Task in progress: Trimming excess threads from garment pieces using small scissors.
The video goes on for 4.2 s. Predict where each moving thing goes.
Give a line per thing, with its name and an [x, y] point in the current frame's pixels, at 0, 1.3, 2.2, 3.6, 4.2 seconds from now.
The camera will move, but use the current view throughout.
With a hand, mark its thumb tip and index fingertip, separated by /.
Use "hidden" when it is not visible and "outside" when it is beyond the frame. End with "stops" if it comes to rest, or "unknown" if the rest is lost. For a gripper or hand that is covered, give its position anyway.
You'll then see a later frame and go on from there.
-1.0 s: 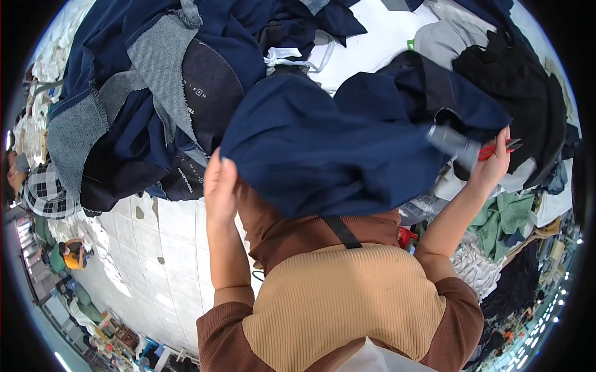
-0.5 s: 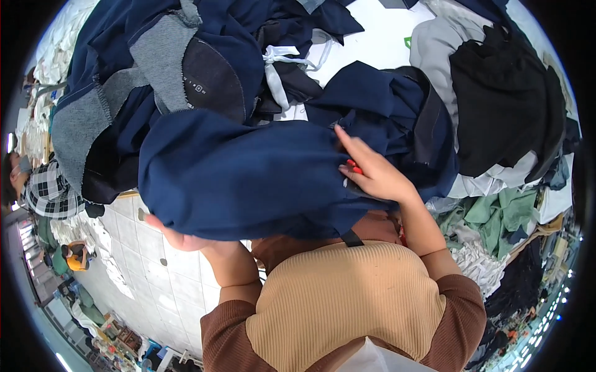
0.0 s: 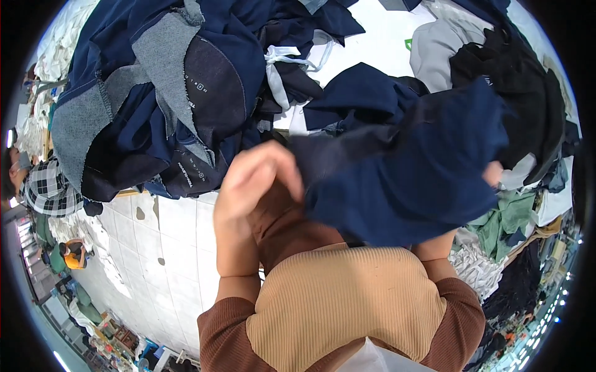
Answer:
navy blue garment: [400, 158] [359, 122] [350, 134] [357, 127] [352, 125]
red-handled thread snips: hidden [390, 181] [411, 142] [368, 166] [380, 173]
left hand: [271, 181]/[296, 177] [326, 146]/[326, 140] [335, 170]/[313, 174] [330, 176]/[327, 173] [333, 150]/[342, 138]
right hand: [445, 175]/[432, 151] [365, 177]/[351, 152] [381, 139]/[376, 135] [377, 169]/[365, 161] [386, 158]/[371, 150]

